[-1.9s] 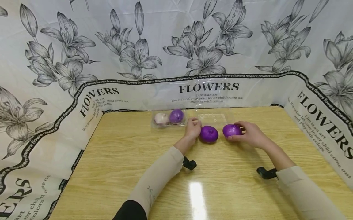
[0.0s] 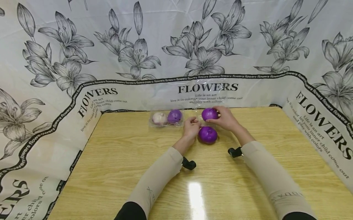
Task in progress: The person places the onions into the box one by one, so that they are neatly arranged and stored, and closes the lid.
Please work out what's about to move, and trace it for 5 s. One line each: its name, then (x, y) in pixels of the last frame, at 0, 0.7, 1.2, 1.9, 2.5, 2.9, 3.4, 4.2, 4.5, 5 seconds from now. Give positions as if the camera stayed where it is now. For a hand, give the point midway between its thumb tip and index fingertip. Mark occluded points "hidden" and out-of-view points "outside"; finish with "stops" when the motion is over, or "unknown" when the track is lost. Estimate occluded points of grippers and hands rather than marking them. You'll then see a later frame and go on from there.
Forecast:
dark purple onion: (207, 135) (207, 135) (207, 135) (207, 135) (207, 135) (207, 135) (208, 135) (215, 129) (218, 126) (223, 119)
right hand: (214, 114) (211, 117) (211, 116) (217, 117) (216, 133) (212, 134) (212, 135) (221, 129) (223, 126) (227, 119)

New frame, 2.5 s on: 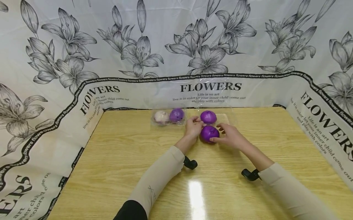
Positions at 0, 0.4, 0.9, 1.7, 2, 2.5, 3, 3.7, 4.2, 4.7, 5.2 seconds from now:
dark purple onion: (210, 134) (210, 134) (210, 135) (218, 129) (221, 126) (225, 118) (225, 114) (224, 117) stops
right hand: (218, 133) (215, 134) (214, 134) (223, 129) (226, 126) (230, 119) (231, 115) (228, 117) (232, 103) (238, 91) (235, 90)

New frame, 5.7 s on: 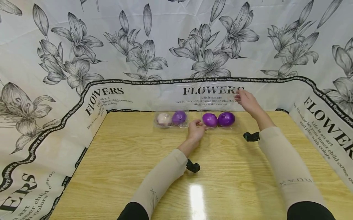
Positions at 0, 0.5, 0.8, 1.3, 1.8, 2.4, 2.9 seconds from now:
right hand: (243, 90) (245, 99) (245, 106) (244, 115) (244, 120) (243, 124) (242, 123)

